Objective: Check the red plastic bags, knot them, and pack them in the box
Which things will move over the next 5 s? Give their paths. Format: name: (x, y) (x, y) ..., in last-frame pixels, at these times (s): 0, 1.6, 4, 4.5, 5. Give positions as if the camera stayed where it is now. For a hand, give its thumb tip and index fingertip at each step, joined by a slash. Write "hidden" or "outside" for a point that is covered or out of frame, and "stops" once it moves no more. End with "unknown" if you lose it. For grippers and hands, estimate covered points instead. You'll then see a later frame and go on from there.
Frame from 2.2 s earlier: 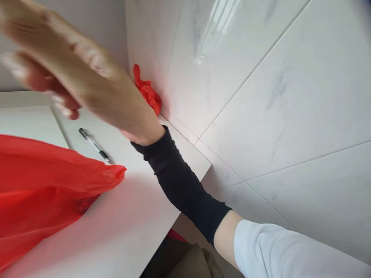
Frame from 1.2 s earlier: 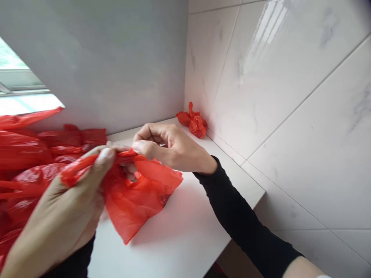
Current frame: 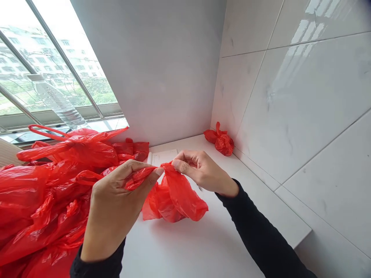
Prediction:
red plastic bag with a small labeled item: (174, 197) (182, 202) outside hidden hidden
knotted red plastic bag: (224, 143) (224, 143) (224, 143) (208, 148) (176, 168)
left hand: (159, 171)/(153, 173) (178, 191)/(173, 164) outside outside (169, 166)/(169, 153)
right hand: (172, 165)/(175, 173) (192, 148)/(188, 160) unknown

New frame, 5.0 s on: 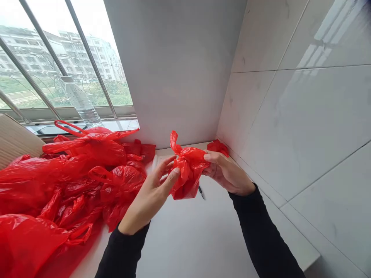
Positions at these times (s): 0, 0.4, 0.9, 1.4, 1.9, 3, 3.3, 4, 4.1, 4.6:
knotted red plastic bag: (187, 171) (186, 171) (176, 184) (169, 172) (177, 169) (191, 170) (186, 172) (188, 175) (188, 177) (177, 173)
left hand: (181, 168)/(180, 157) (161, 164)/(163, 166) (162, 165)/(162, 167) (141, 159)/(139, 165) (155, 161)/(154, 159) (173, 175)/(169, 161) (159, 162)/(162, 168) (171, 170)/(168, 165) (168, 167)/(166, 173) (145, 157)/(151, 160)
right hand: (203, 156)/(209, 168) (211, 148)/(218, 159) (184, 165)/(184, 158) (193, 157)/(191, 154) (203, 147)/(200, 151) (211, 144)/(208, 148) (210, 146)/(209, 151) (209, 149)/(209, 153) (208, 148)/(209, 153) (208, 151)/(207, 151)

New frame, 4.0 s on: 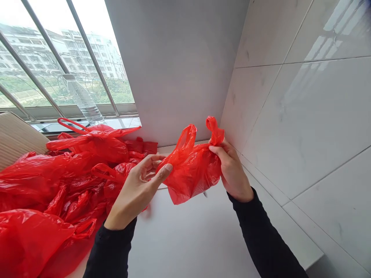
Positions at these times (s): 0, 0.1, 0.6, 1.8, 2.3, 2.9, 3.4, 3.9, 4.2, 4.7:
knotted red plastic bag: (190, 171) (189, 173) (179, 170) (190, 152) (174, 161) (162, 169) (159, 178) (162, 173) (209, 187) (198, 166)
left hand: (172, 167)/(170, 162) (170, 164)/(168, 170) (147, 153)/(152, 157) (165, 160)/(173, 154) (161, 161)/(169, 154) (154, 157)/(160, 148) (150, 163)/(158, 165) (156, 161)/(162, 158) (178, 165)/(181, 162) (169, 159)/(176, 169)
right hand: (211, 146)/(212, 150) (211, 145)/(211, 150) (210, 148)/(209, 148) (220, 149)/(225, 138) (196, 174)/(199, 148) (194, 184)/(193, 155) (208, 200)/(195, 166) (206, 183)/(197, 162) (217, 156)/(209, 150) (221, 141)/(212, 149)

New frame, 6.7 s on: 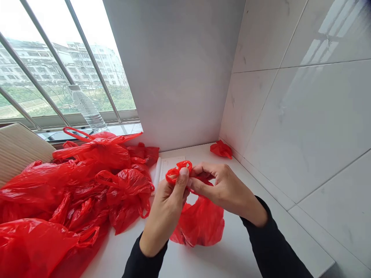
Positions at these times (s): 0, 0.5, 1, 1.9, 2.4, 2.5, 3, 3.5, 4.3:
knotted red plastic bag: (198, 220) (197, 216) (189, 207) (185, 205) (188, 204) (189, 206) (190, 204) (189, 224) (183, 222)
left hand: (191, 170)/(186, 191) (191, 173)/(181, 196) (180, 169)/(188, 177) (178, 182)/(176, 170) (173, 178)/(187, 172) (175, 178)/(189, 173) (172, 178)/(176, 173) (173, 184)/(180, 178) (166, 184)/(182, 172)
right hand: (187, 182)/(186, 185) (192, 170)/(189, 168) (195, 171)/(192, 171) (189, 184)/(178, 173) (186, 174)/(179, 173) (186, 175)/(182, 177) (191, 164)/(185, 178) (185, 186)/(186, 185) (190, 173)/(187, 176)

